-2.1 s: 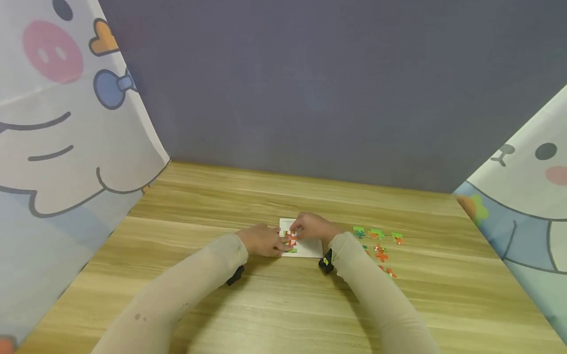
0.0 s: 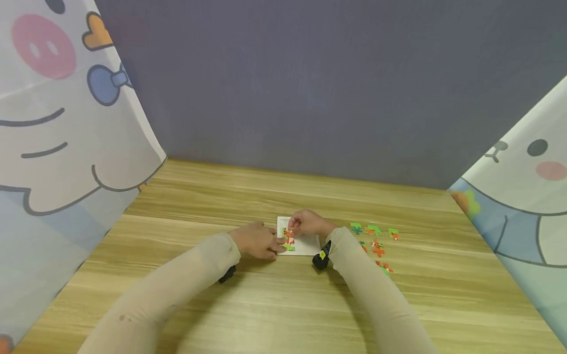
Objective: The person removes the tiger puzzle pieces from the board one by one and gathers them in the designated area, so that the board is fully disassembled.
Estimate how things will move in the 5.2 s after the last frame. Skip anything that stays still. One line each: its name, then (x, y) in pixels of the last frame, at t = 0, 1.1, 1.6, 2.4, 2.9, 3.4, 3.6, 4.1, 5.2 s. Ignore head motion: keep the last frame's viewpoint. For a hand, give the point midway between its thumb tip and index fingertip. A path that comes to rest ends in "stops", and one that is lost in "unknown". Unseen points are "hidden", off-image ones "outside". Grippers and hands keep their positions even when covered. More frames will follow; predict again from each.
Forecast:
orange and white tiger puzzle edge piece: (289, 234) (289, 233) (287, 232) (290, 227) (303, 226) (312, 226) (317, 229) (340, 231) (367, 238)
left hand: (278, 260) (278, 261) (278, 260) (278, 260) (278, 258) (282, 244) (281, 238) stops
right hand: (291, 237) (291, 236) (290, 234) (294, 227) (305, 225) (314, 226) (320, 228) (343, 231) (372, 238)

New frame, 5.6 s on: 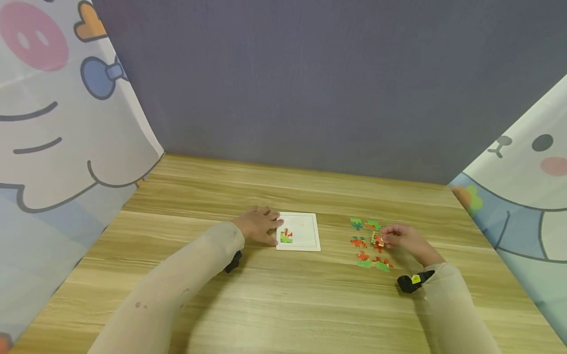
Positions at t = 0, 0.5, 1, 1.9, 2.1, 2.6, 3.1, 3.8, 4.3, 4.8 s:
orange and white tiger puzzle edge piece: (377, 239) (384, 243) (388, 243) (396, 246) stops
right hand: (385, 240) (391, 243) (395, 244) (404, 246) (408, 247) (409, 248) (405, 248) (402, 246) (379, 240) (352, 236)

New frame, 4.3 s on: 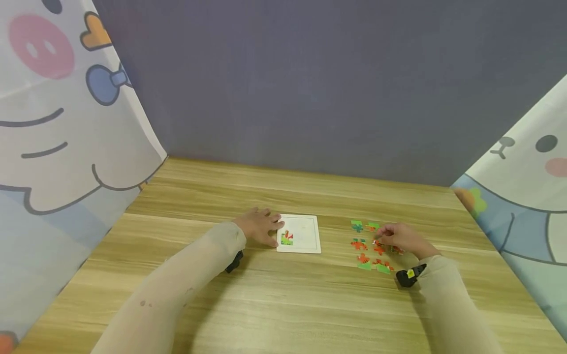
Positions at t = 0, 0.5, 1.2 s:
right hand: (380, 242) (352, 238) (316, 238)

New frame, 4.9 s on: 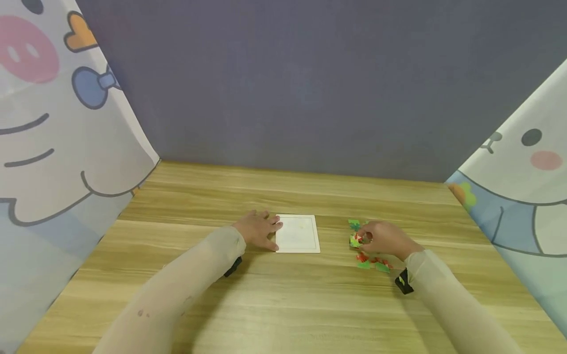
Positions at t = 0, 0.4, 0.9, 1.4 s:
green and orange tiger puzzle corner piece: (355, 240) (363, 246) (373, 247) (382, 252)
right hand: (363, 247) (373, 255) (382, 256) (393, 262)

